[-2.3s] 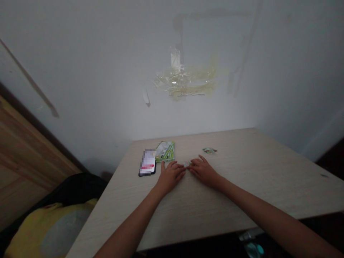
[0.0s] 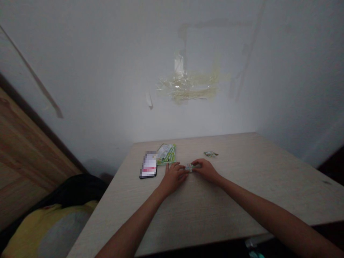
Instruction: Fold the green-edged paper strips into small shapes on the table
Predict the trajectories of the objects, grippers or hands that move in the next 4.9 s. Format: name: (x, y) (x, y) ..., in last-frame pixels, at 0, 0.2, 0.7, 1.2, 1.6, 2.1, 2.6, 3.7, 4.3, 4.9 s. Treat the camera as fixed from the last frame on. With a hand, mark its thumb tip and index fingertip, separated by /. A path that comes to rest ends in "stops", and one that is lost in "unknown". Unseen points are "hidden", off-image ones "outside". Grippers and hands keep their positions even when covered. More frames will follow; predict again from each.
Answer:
left hand: (186, 176)/(189, 173) (185, 168)/(187, 166) (184, 165)/(184, 165) (184, 166)/(186, 165) (185, 167)/(185, 167) (183, 166)/(183, 165) (180, 164)/(181, 164) (176, 163)/(177, 164) (183, 168)/(182, 167) (185, 167)/(179, 167)
right hand: (193, 168)/(192, 165) (192, 165)/(190, 161) (190, 165)/(188, 164) (189, 166)/(189, 166) (189, 166)/(189, 167) (191, 164)/(190, 165) (192, 162)/(191, 163) (194, 160)/(193, 162) stops

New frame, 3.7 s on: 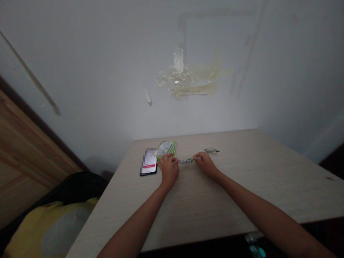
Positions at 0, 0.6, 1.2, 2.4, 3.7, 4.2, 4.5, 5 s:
left hand: (177, 161)/(177, 161) (184, 165)/(182, 164) (185, 164)/(179, 164) (185, 164)/(181, 163) (188, 168)/(188, 163) stops
right hand: (195, 157)/(194, 159) (195, 160)/(195, 161) (195, 159)/(195, 160) (190, 164)/(188, 163) (193, 162)/(189, 161) (193, 167)/(188, 166) stops

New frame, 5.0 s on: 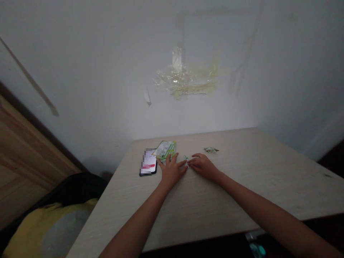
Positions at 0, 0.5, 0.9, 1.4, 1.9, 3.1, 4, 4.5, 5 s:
right hand: (191, 166)/(187, 165) (191, 165)/(187, 163) (191, 163)/(187, 160) (190, 163)/(187, 160) (190, 162)/(187, 160) (190, 164)/(186, 162) (189, 162)/(184, 159) (191, 164)/(187, 164) (191, 163)/(187, 162)

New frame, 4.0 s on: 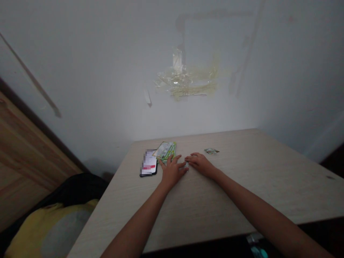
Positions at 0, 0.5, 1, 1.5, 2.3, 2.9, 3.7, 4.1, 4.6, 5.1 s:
right hand: (190, 163)/(185, 160) (192, 165)/(188, 165) (192, 165)/(187, 163) (192, 168)/(188, 168) (192, 171)/(188, 172) (192, 168)/(187, 168) (192, 170)/(189, 172) stops

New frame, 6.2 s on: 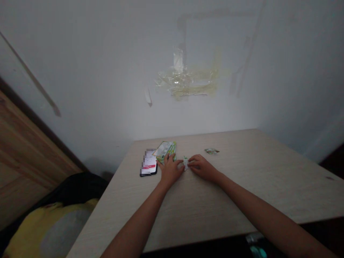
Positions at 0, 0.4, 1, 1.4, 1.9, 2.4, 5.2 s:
right hand: (191, 168)/(187, 167) (192, 165)/(190, 154) (194, 163)/(191, 155) (193, 163)/(191, 154) (193, 159)/(190, 152) (191, 162)/(190, 161) (196, 158)/(195, 156)

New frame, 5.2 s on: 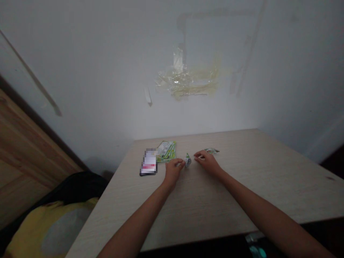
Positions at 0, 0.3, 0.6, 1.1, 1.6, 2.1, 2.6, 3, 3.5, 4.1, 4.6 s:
folded green and white paper piece: (212, 150) (208, 150) (207, 152) (201, 155) (202, 155) (196, 155) (191, 157) stops
right hand: (196, 158)/(195, 156) (209, 153)/(207, 145) (211, 154)/(207, 150) (201, 158)/(200, 151) (201, 157)/(201, 156) (198, 157)/(197, 151) (192, 160)/(191, 153) (192, 159)/(190, 154) (191, 162)/(190, 155) (191, 165)/(189, 157) (192, 165)/(192, 158)

